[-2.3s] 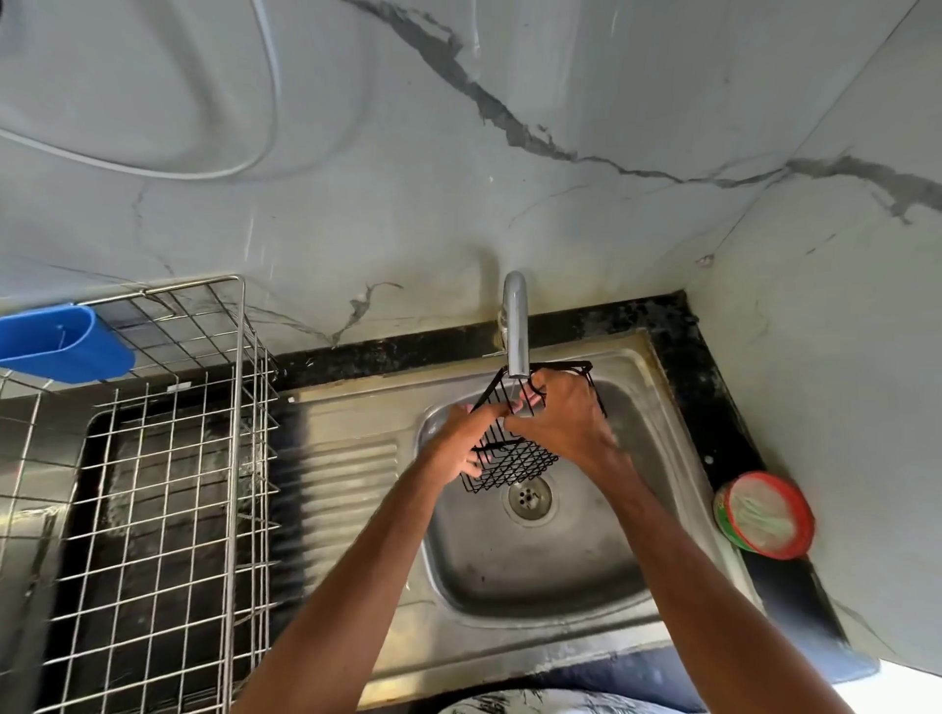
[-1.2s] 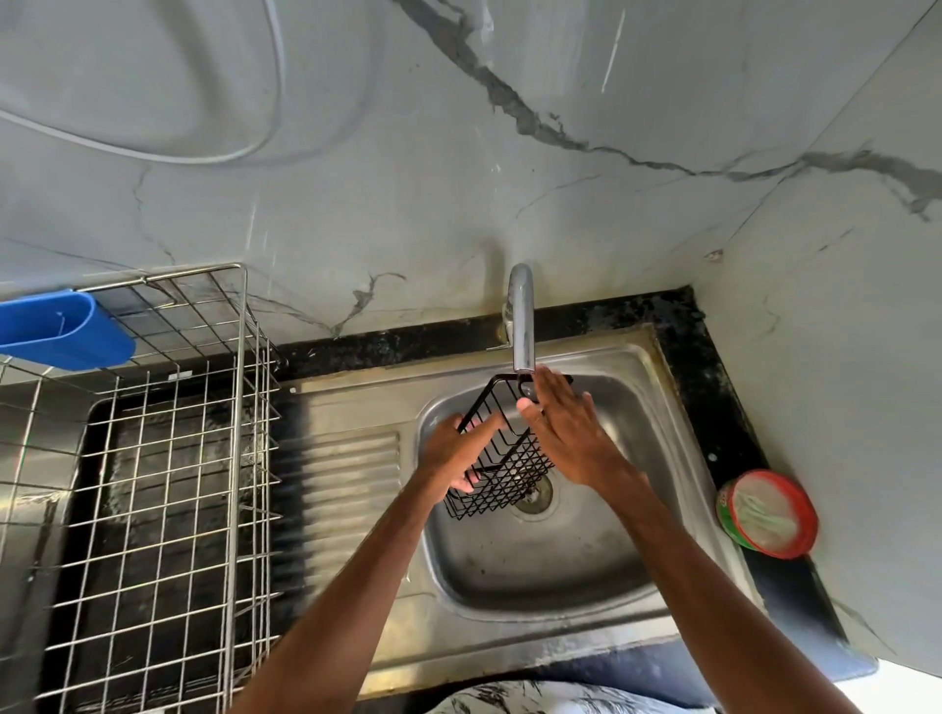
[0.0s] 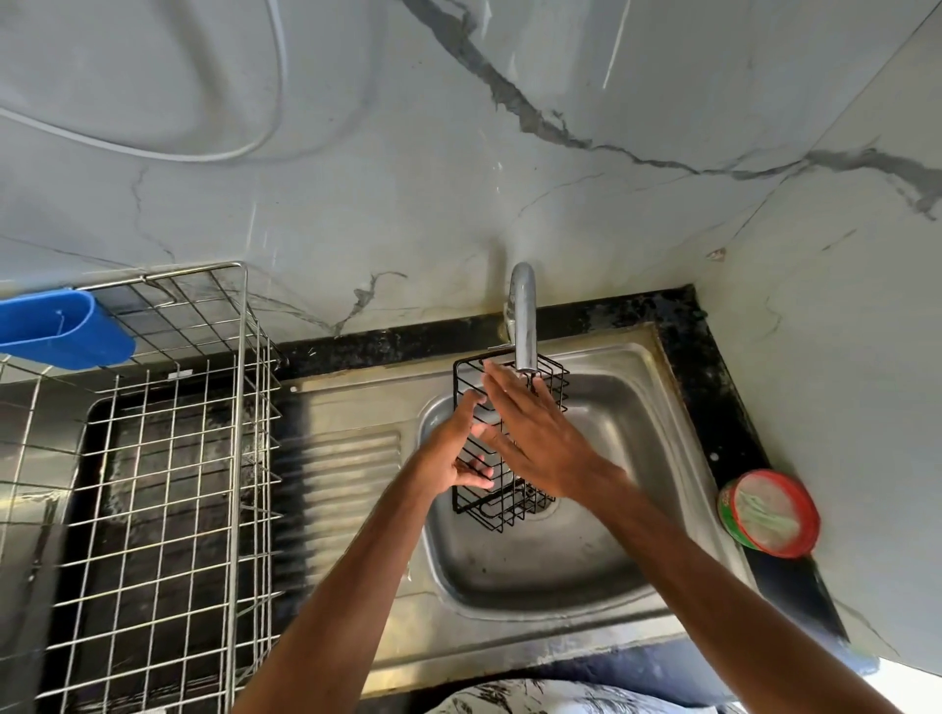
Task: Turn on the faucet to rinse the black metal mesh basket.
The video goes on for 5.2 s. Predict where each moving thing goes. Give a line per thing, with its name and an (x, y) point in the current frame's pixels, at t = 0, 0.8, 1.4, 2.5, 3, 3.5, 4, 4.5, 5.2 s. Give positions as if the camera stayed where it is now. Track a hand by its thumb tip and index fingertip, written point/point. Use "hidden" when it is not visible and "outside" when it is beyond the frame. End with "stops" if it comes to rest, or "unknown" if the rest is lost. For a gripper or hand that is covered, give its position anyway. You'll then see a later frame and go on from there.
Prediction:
black wire mesh basket: (506, 439) (499, 442) (495, 447) (505, 414) (531, 408) (515, 408) (512, 415) (513, 411) (498, 409)
left hand: (484, 387)/(487, 418) (466, 402)/(478, 447) (470, 428)/(461, 431) (445, 390)/(428, 407) (496, 412)/(490, 418) (477, 406)/(449, 408) (478, 404)/(442, 400) (470, 384)/(451, 409) (459, 389)/(445, 417)
right hand: (484, 427)/(488, 371) (483, 413)/(499, 360) (476, 396)/(491, 354) (486, 403)/(527, 357) (481, 416)/(509, 366) (482, 402)/(499, 360) (484, 401)/(482, 357) (465, 401)/(474, 350) (487, 387)/(498, 354)

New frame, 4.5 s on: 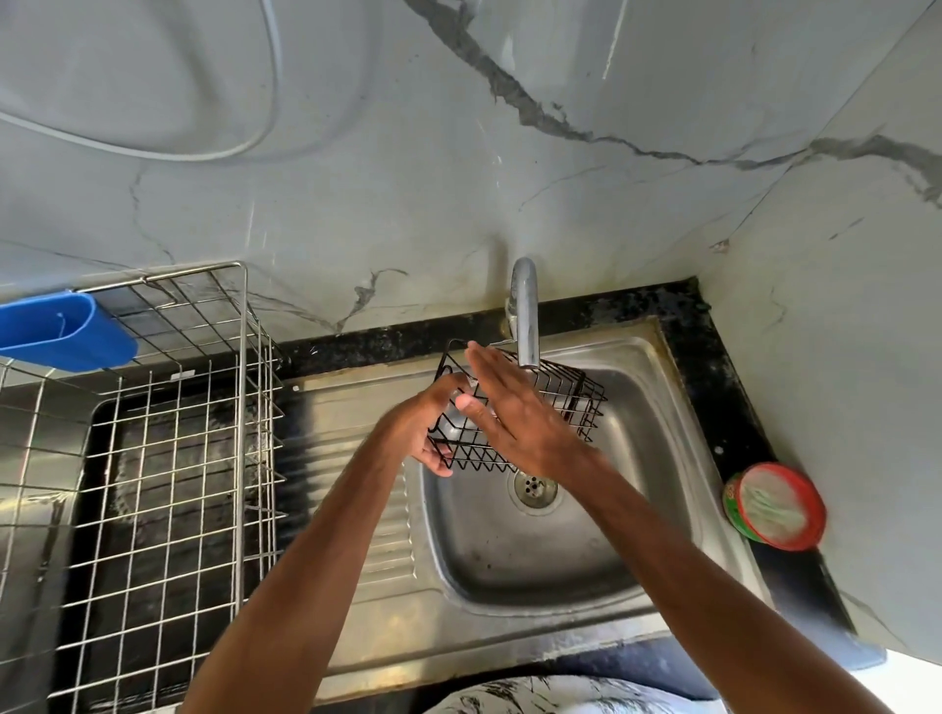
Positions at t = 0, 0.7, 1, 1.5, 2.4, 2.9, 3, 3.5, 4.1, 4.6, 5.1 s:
black wire mesh basket: (515, 408) (501, 406) (488, 410) (486, 404) (503, 416) (541, 438) (547, 440) (562, 413) (566, 475) (556, 458) (544, 467)
left hand: (472, 381)/(453, 407) (461, 387)/(447, 414) (455, 390)/(439, 414) (439, 389)/(428, 403) (453, 437)/(415, 380) (471, 448)/(461, 428) (472, 449)/(461, 417) (492, 388)/(492, 375) (518, 393)/(522, 411) (506, 411)/(498, 413) (503, 393)/(498, 415)
right hand: (467, 399)/(475, 348) (489, 385)/(500, 351) (549, 375)/(545, 378) (474, 379)/(486, 351) (557, 426)/(570, 405) (594, 448)/(629, 379) (603, 455)/(632, 383) (578, 374)/(589, 328) (558, 405)/(560, 415) (578, 409)/(586, 437) (519, 385)/(508, 388)

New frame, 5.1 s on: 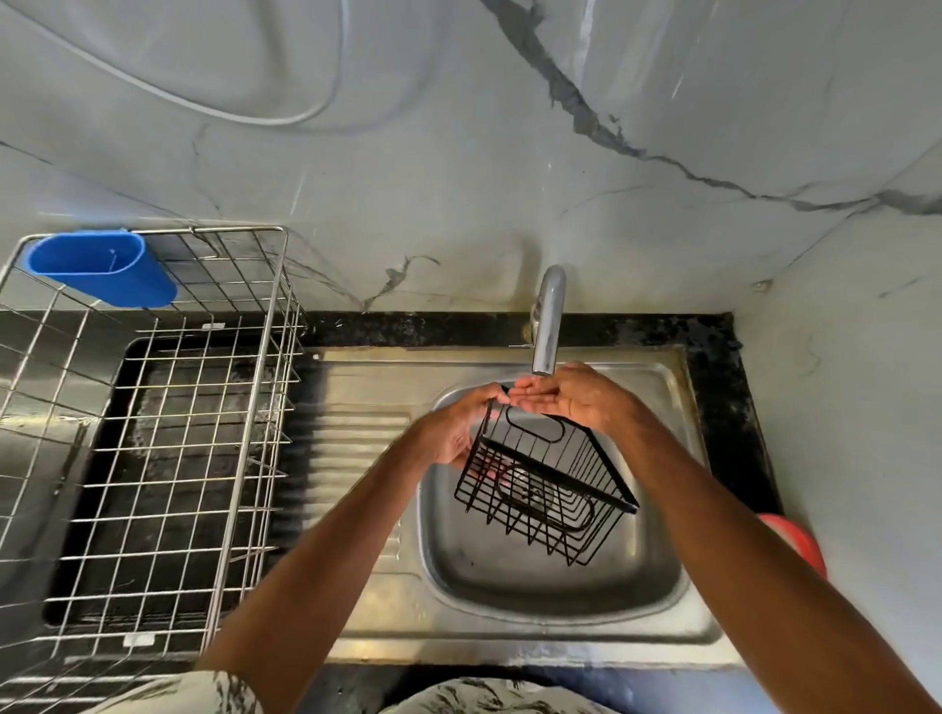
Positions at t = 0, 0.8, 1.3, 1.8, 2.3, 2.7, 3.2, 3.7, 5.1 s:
black wire mesh basket: (542, 476) (522, 467) (527, 466) (535, 471) (517, 465) (500, 449) (487, 450) (494, 435) (497, 414)
left hand: (513, 395)/(505, 417) (520, 398)/(507, 394) (524, 377)/(516, 394) (535, 379)/(534, 399) (524, 366)/(516, 382) (511, 363)/(486, 344) (498, 389)/(461, 352) (505, 391)/(469, 346) (481, 369)/(448, 331)
right hand: (531, 390)/(520, 391) (530, 406)/(535, 403) (513, 391)/(527, 383) (523, 393)/(531, 381) (517, 398)/(527, 376) (537, 405)/(535, 406) (518, 421)/(517, 422) (529, 381)/(532, 378) (532, 391)/(533, 386)

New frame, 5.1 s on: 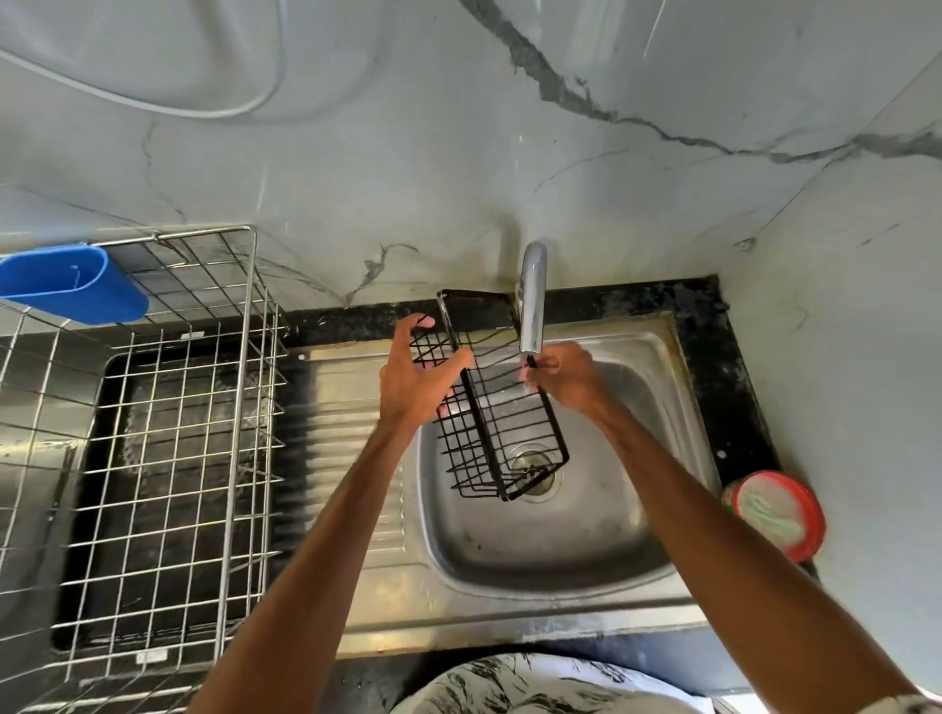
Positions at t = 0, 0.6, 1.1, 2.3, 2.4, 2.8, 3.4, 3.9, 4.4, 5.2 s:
black wire mesh basket: (489, 397) (499, 410) (497, 413) (493, 386) (490, 383) (491, 375) (484, 366) (479, 362) (486, 376) (468, 371)
left hand: (468, 354)/(431, 319) (486, 363)/(448, 332) (494, 356)/(459, 324) (498, 335)/(454, 293) (495, 336)/(451, 292) (500, 334)/(456, 282) (487, 338)/(439, 292) (479, 357)/(417, 328) (422, 316)/(426, 357) (466, 359)/(447, 357)
right hand: (522, 372)/(524, 367) (509, 404)/(514, 387) (516, 402)/(509, 359) (510, 427)/(502, 377) (518, 447)/(507, 398) (526, 401)/(511, 369) (513, 428)/(504, 391) (537, 410)/(552, 399) (549, 411)/(527, 407) (521, 406)/(508, 375)

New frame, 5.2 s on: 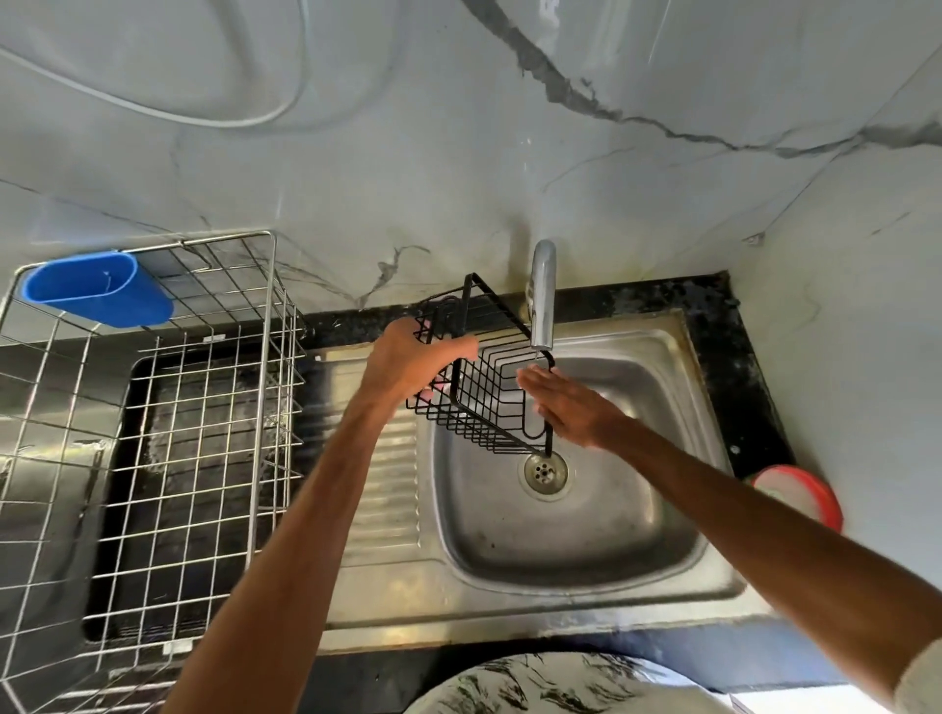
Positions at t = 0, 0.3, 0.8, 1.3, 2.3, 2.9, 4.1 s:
black wire mesh basket: (481, 368) (483, 377) (494, 373) (493, 380) (487, 370) (483, 368) (488, 424)
left hand: (479, 354)/(461, 353) (496, 340)/(437, 307) (513, 365)/(443, 317) (504, 388)/(453, 329) (504, 371)/(446, 314) (499, 369)/(435, 312) (419, 381)/(415, 404)
right hand: (534, 403)/(520, 373) (523, 430)/(507, 392) (532, 400)/(518, 363) (537, 405)/(517, 367) (530, 429)/(513, 410) (533, 427)/(520, 424) (529, 439)/(518, 449)

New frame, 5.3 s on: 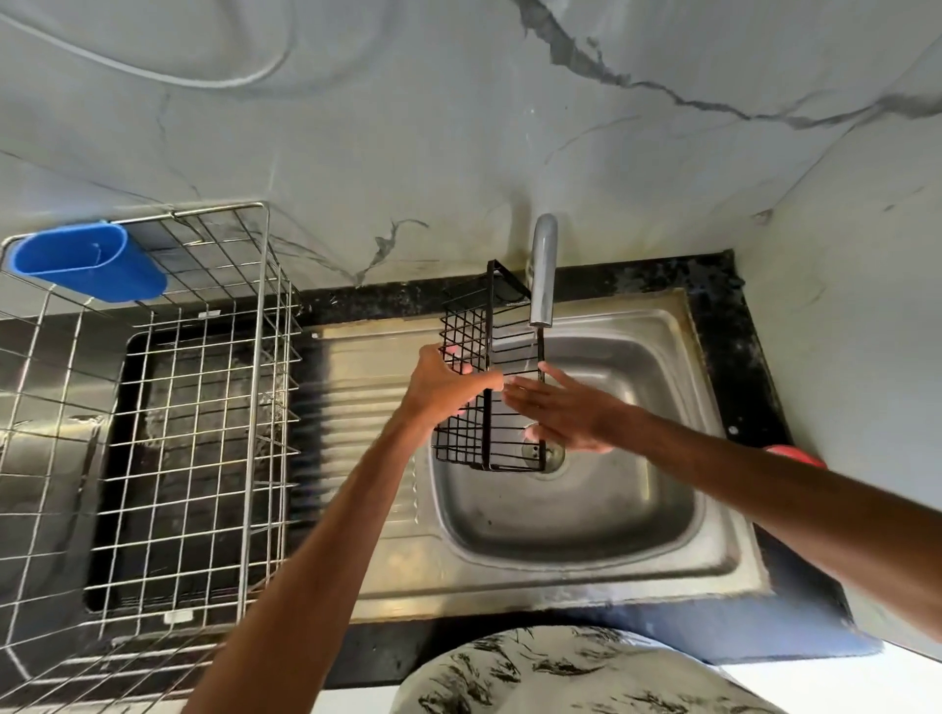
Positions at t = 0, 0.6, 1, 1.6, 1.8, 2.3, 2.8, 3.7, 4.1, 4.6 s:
black wire mesh basket: (492, 372) (507, 373) (499, 371) (515, 381) (520, 381) (505, 409) (553, 397) (548, 374) (552, 361) (549, 353)
left hand: (513, 384)/(452, 359) (515, 395)/(464, 349) (512, 384)/(461, 367) (495, 402)/(500, 397) (498, 405)/(504, 396) (486, 410)/(487, 424) (517, 394)/(514, 415) (502, 398)/(509, 386) (509, 389)/(516, 351) (500, 382)/(511, 343)
right hand: (528, 431)/(506, 392) (538, 453)/(523, 418) (546, 453)/(534, 442) (533, 398)/(534, 363) (518, 398)/(536, 349) (503, 420)/(522, 373) (509, 386)/(530, 346) (514, 367)/(540, 330) (502, 386)/(511, 340) (508, 376)/(535, 332)

